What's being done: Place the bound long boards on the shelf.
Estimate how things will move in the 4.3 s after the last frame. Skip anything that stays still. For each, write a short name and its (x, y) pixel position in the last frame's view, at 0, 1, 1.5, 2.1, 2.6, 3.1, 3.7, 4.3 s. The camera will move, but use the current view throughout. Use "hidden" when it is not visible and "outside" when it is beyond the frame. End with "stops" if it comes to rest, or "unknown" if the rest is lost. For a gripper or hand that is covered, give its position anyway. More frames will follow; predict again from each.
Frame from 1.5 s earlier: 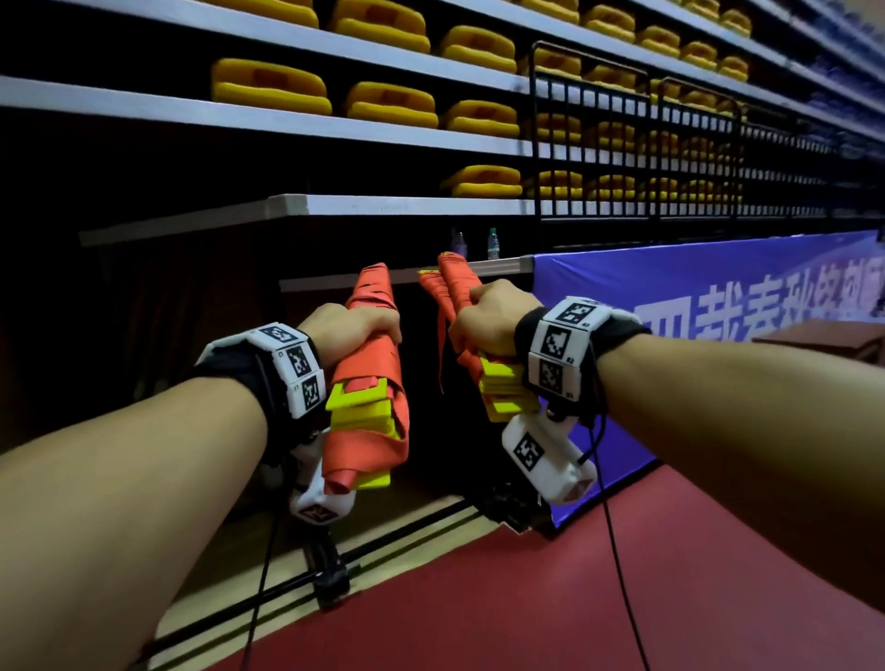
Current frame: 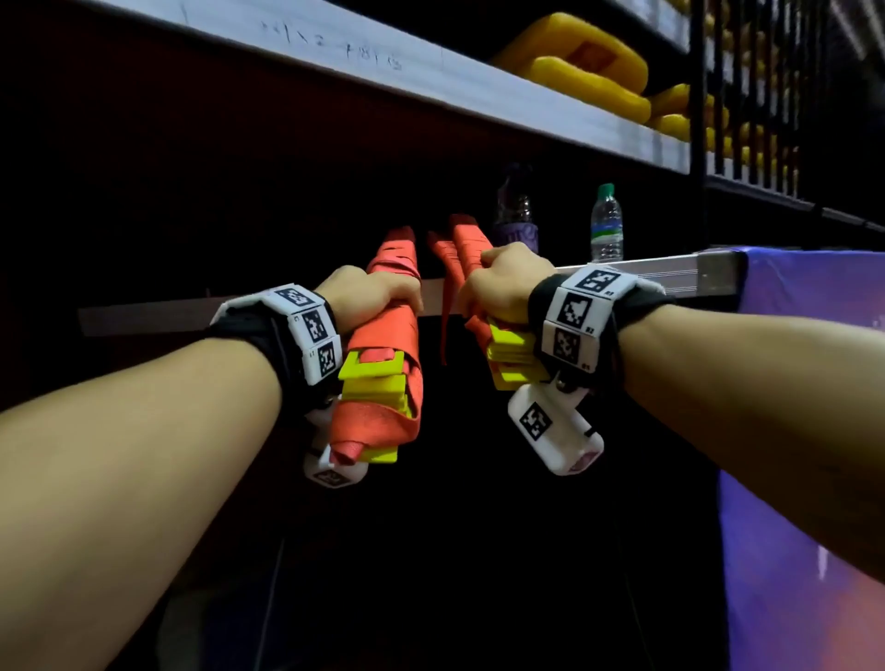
yellow board bundle wrapped in orange strap: (383, 346) hidden hidden (428, 263) (418, 262) (426, 268) (441, 268) (438, 271)
yellow board bundle wrapped in orange strap: (487, 307) hidden hidden (459, 267) (441, 266) hidden hidden hidden

